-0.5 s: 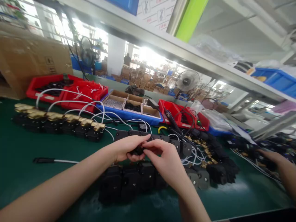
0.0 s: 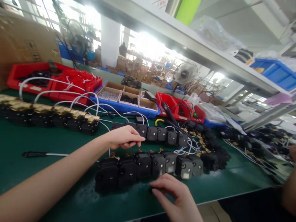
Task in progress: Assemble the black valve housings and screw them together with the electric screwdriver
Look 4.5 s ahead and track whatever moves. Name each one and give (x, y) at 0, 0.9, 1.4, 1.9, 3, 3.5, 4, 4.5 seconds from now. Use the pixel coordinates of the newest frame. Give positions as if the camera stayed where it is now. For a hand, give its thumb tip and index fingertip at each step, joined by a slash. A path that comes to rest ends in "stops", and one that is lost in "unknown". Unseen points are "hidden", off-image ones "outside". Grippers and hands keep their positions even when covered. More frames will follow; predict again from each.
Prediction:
small black plug: (151, 189) (142, 166) (139, 163) (140, 163) hidden hidden hidden hidden
small black plug: hidden hidden hidden hidden hidden hidden (153, 129) (171, 171)
left hand: (150, 143)/(138, 146) (140, 160)/(132, 160) (143, 160)/(133, 161) (143, 161)/(131, 161) unknown
right hand: (155, 188)/(149, 189) (147, 171)/(141, 166) (144, 165)/(139, 163) (143, 165)/(142, 167) unknown

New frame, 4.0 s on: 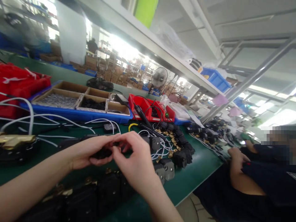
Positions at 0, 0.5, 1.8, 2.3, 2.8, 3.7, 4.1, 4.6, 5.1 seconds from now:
small black plug: (116, 145) (141, 189) (132, 203) (124, 185) (124, 187) (124, 187) (125, 186) (126, 185) (123, 188)
right hand: (117, 149)/(114, 146) (143, 194)/(141, 189) (136, 208)/(127, 203) (126, 186)/(124, 185) (125, 187)/(123, 189) (130, 187)/(121, 184) (127, 188)/(125, 188) (128, 188)/(126, 185) (130, 190)/(123, 186)

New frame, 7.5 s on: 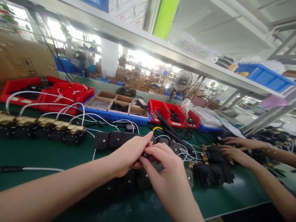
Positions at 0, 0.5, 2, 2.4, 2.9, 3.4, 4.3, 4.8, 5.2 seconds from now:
small black plug: (144, 154) (167, 183) (154, 170) (153, 171) hidden hidden hidden hidden hidden
small black plug: hidden hidden hidden hidden hidden (199, 166) (189, 199) (175, 176) (173, 176)
left hand: (161, 131)/(150, 148) (160, 150)/(151, 153) (161, 166)/(146, 166) (160, 165)/(145, 165) (192, 139)/(173, 157) (189, 156)/(173, 161) (167, 179)/(175, 166) (166, 176)/(175, 167) (166, 176)/(174, 167)
right hand: (142, 157)/(139, 155) (166, 185)/(163, 182) (158, 173)/(153, 173) (157, 175)/(153, 173) (167, 156)/(164, 152) (197, 170)/(195, 166) (192, 199)/(186, 197) (177, 178)/(176, 176) (177, 180)/(173, 176)

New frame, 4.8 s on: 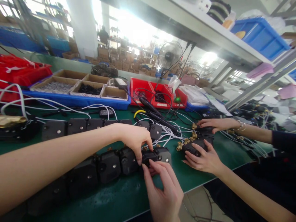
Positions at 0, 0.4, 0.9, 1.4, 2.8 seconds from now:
small black plug: (147, 163) (145, 164) (154, 164) hidden hidden
black valve housing: (148, 159) (148, 159) (147, 163) (146, 165) (146, 165)
black valve housing: (163, 156) (163, 156) (163, 156) (163, 156) (169, 160)
left hand: (139, 164)/(152, 151) (139, 164)/(152, 152) (159, 155)/(153, 150) (186, 130)/(167, 151) (158, 160)/(169, 150)
right hand: (148, 166)/(147, 164) (148, 167)/(145, 164) (155, 167)/(154, 159) (159, 151)/(155, 151) (179, 166)/(176, 163)

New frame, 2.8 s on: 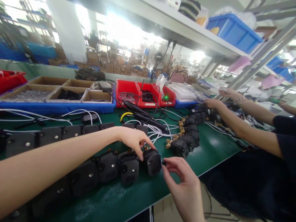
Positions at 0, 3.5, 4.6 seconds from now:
small black plug: hidden (137, 158) (156, 150)
black valve housing: (153, 162) hidden (149, 167)
left hand: (142, 163)/(155, 150) (140, 143)/(133, 166) (134, 132)/(147, 129)
right hand: (164, 166)/(160, 164) (142, 161)/(136, 160) (159, 153)/(153, 151)

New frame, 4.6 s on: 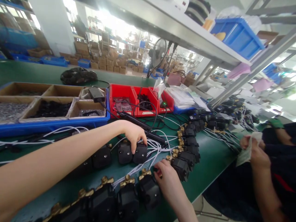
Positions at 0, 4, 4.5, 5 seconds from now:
small black plug: (156, 170) hidden hidden (147, 173)

